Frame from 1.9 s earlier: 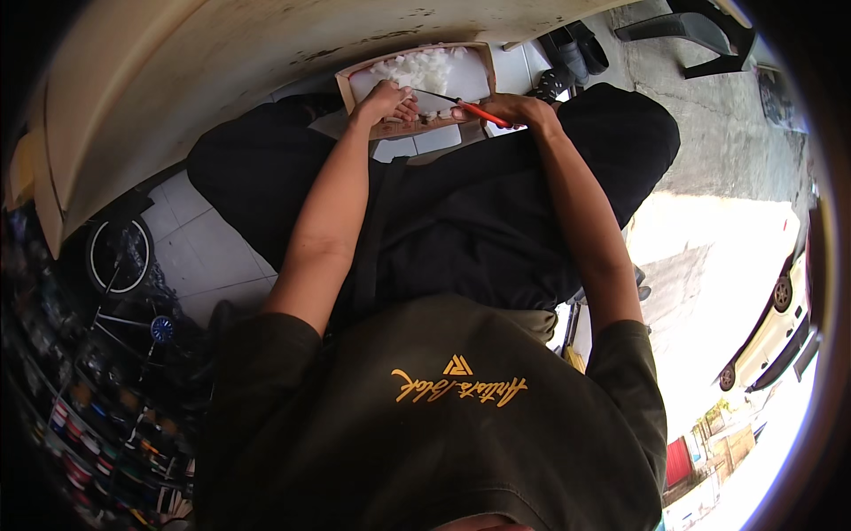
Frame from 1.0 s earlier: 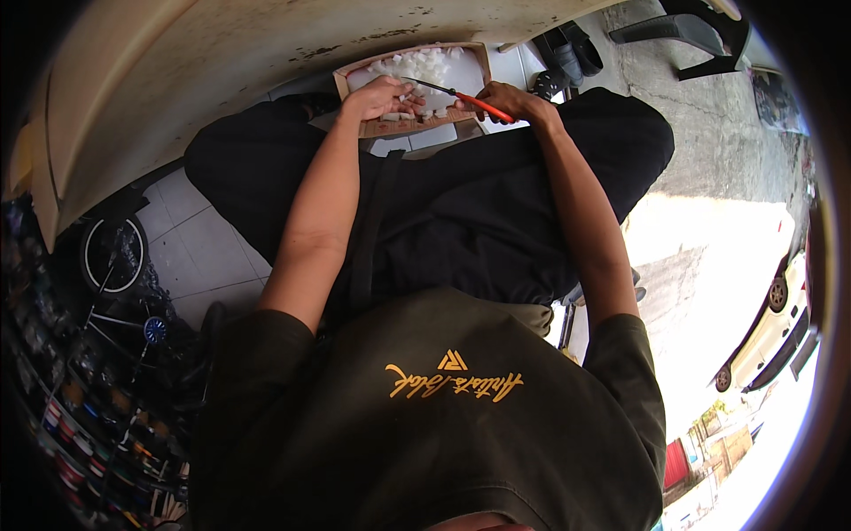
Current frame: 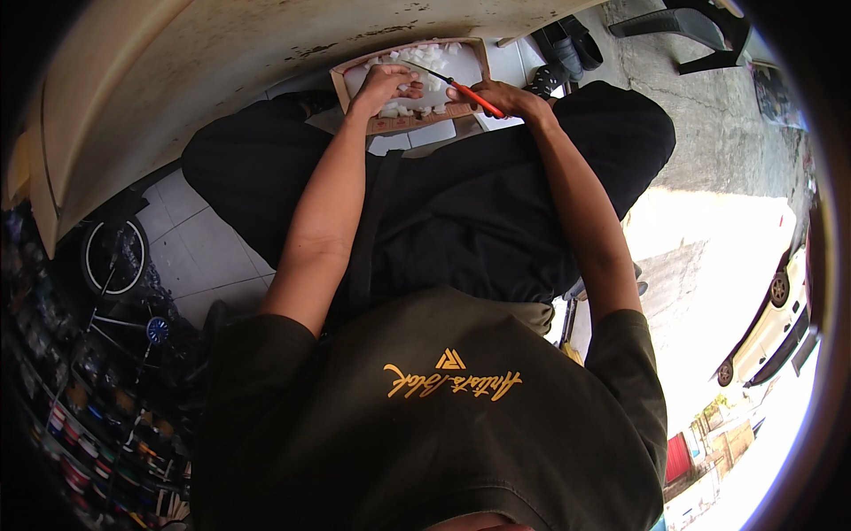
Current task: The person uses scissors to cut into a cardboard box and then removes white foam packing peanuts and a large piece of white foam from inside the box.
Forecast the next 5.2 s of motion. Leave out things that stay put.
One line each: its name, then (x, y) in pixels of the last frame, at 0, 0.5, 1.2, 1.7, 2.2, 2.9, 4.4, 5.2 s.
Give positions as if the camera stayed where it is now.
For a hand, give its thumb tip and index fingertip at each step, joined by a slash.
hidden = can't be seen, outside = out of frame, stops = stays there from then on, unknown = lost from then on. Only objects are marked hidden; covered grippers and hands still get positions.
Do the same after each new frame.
left hand: (417, 75)/(418, 80) (414, 68)/(413, 67) (410, 63)/(405, 62) (417, 65)/(413, 62) (418, 71)/(414, 69) (413, 71)/(407, 68) (417, 76)/(417, 75) (402, 72)/(401, 70)
right hand: (447, 93)/(472, 109) (447, 93)/(468, 107) (442, 89)/(463, 110) (436, 85)/(455, 106) (441, 94)/(446, 101) (442, 89)/(459, 110) (446, 102)/(449, 102) (444, 88)/(467, 112)

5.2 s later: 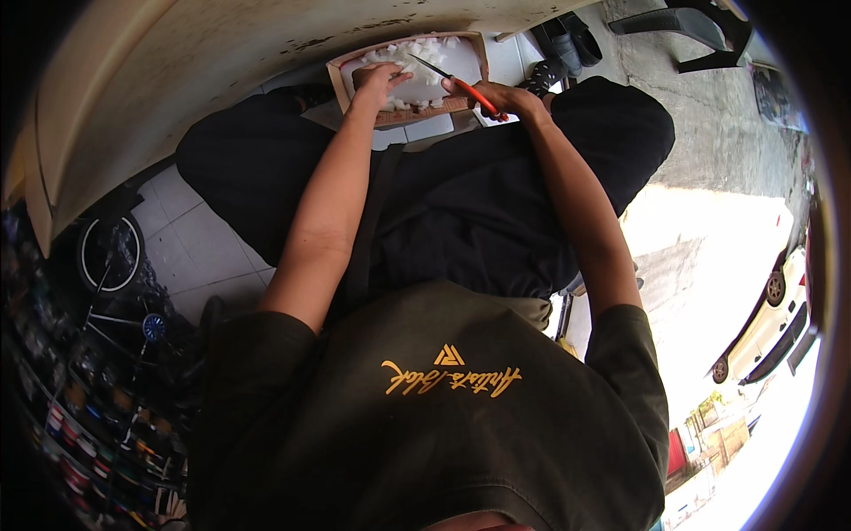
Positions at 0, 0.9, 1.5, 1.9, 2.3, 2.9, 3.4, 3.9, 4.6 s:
left hand: (399, 65)/(397, 64) (411, 59)/(404, 54) (413, 61)/(409, 58) (412, 62)/(411, 60) (414, 67)/(402, 65) (418, 74)/(413, 72) (416, 66)/(421, 69) (405, 71)/(406, 71) (409, 63)/(409, 60)
right hand: (441, 82)/(464, 106) (433, 79)/(450, 98) (433, 85)/(452, 97) (435, 86)/(439, 85) (454, 87)/(427, 81) (441, 97)/(441, 91) (433, 88)/(445, 95) (437, 92)/(453, 101) (433, 83)/(453, 100)

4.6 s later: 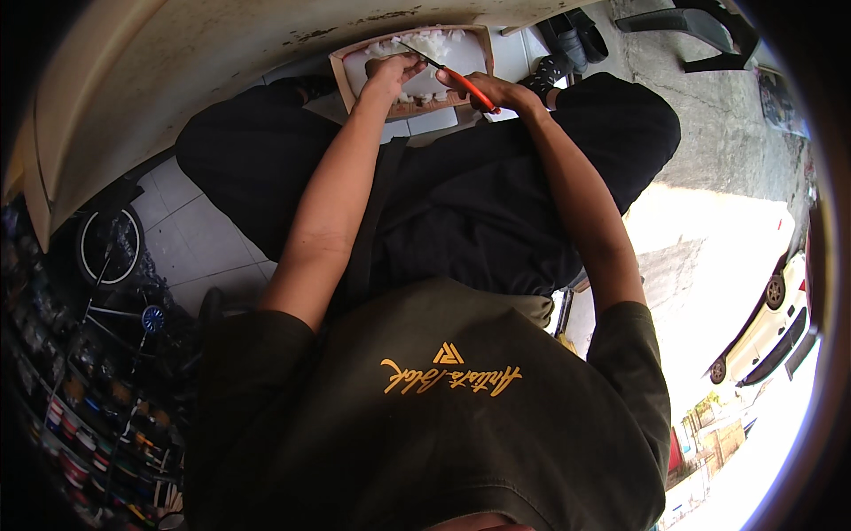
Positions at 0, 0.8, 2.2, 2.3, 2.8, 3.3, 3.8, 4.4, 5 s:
orange-handled scissors: (449, 73) (446, 86) (455, 82) (453, 79) (502, 76) (493, 79) stops
small white foam pieces: (416, 45) (416, 45) (416, 45) (416, 45) (416, 45) (436, 48) (408, 58) stops
left hand: (414, 56)/(413, 54) (416, 76)/(415, 72) (419, 73)/(418, 70) (407, 72)/(406, 70) (380, 67)/(375, 52) (404, 64)/(422, 48) (386, 60)/(383, 53) (368, 78)/(361, 71) (380, 79)/(384, 51)
right hand: (437, 77)/(457, 94) (441, 91)/(482, 106) (446, 92)/(476, 101) (446, 94)/(475, 102) (491, 82)/(516, 95) (480, 85)/(522, 107) (474, 85)/(520, 102) (476, 86)/(523, 104) (484, 91)/(522, 108)

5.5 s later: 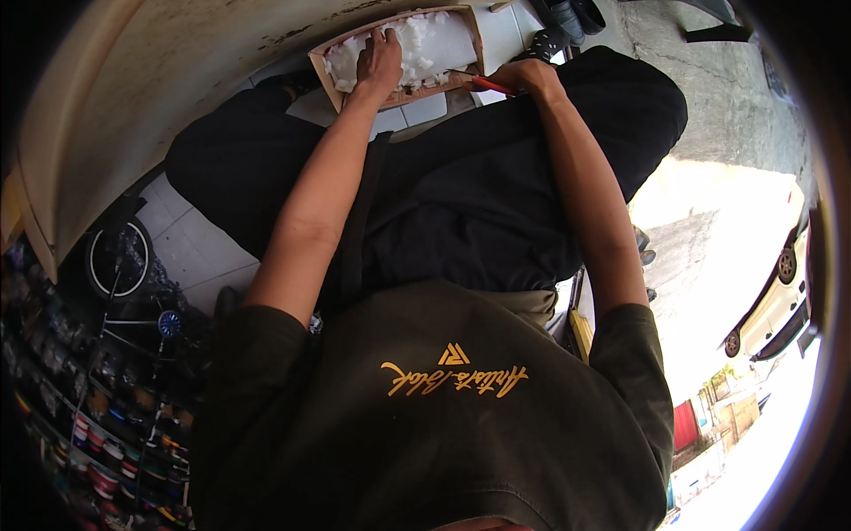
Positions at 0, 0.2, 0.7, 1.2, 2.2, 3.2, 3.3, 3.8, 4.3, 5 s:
small white foam pieces: (402, 56) (396, 59) (384, 63) stops
left hand: (387, 62)/(394, 37) (398, 68)/(417, 44) (410, 80)/(422, 70) (398, 96)/(405, 88) (441, 91)/(438, 78) (409, 91)/(408, 91) (391, 88)/(388, 94) (352, 83)/(348, 85) (344, 91)/(341, 84) (322, 99)/(321, 86)

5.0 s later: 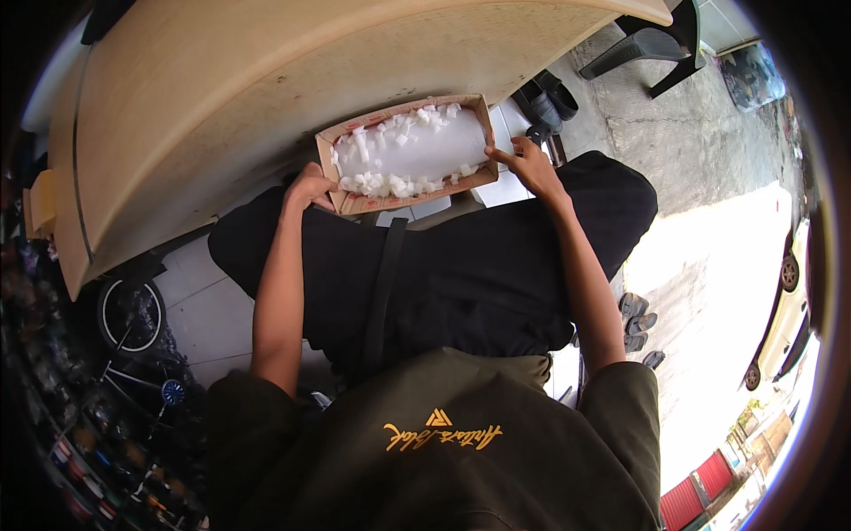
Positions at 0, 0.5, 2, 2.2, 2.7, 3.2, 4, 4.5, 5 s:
open cardboard box with foam lining: (407, 153) (407, 170) (340, 166) (334, 164) (305, 140) (311, 139) (316, 137) (313, 142) (318, 135)
small white foam pieces: (394, 155) (394, 155) (394, 155) (394, 155) (394, 155) (328, 109) (313, 224) (306, 234) (345, 194)
left hand: (340, 188)/(339, 177) (333, 184)/(327, 182) (309, 179)/(323, 174) (300, 180)/(314, 173) (253, 204)/(261, 180) (297, 147)/(304, 117) (328, 110)/(340, 97) (335, 102)/(339, 99) (338, 130)/(348, 110)
right hand: (490, 150)/(516, 140) (521, 171)/(521, 169) (477, 174)/(487, 168) (472, 166)/(483, 159) (418, 119)/(419, 103) (410, 123)/(406, 101) (394, 149)/(395, 108) (390, 148)/(396, 119) (389, 130)/(401, 114)

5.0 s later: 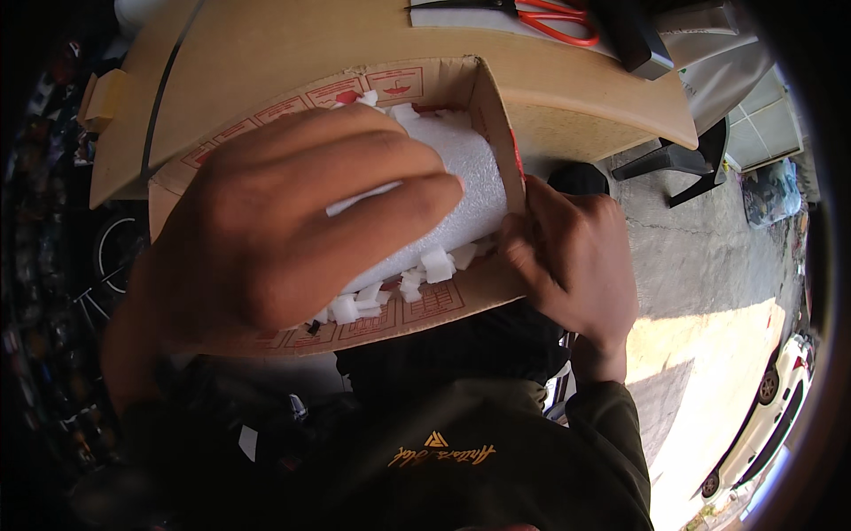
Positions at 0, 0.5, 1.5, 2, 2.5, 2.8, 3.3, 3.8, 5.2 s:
open cardboard box with foam lining: (346, 210) (351, 204) (346, 210) (344, 214) (348, 201) (347, 202) (360, 203) (325, 246) (325, 246)
small white foam pieces: (372, 292) (268, 286) (287, 143) (324, 123) (315, 127) (289, 134) (288, 266) (313, 276) (343, 299)
left hand: (400, 214)/(443, 175) (418, 378)/(437, 284) (376, 251)/(360, 192) (355, 165)/(356, 130) (369, 157)/(367, 118) (349, 246)/(360, 126) (257, 274)/(267, 214) (276, 320)/(288, 307) (275, 323)/(274, 317)
right hand: (499, 241)/(531, 216) (506, 221)/(521, 201) (505, 230)/(515, 196) (489, 242)/(506, 207) (484, 219)/(512, 158) (463, 187)/(502, 156) (501, 173)/(536, 161) (365, 185)/(327, 149) (296, 288)/(267, 273)

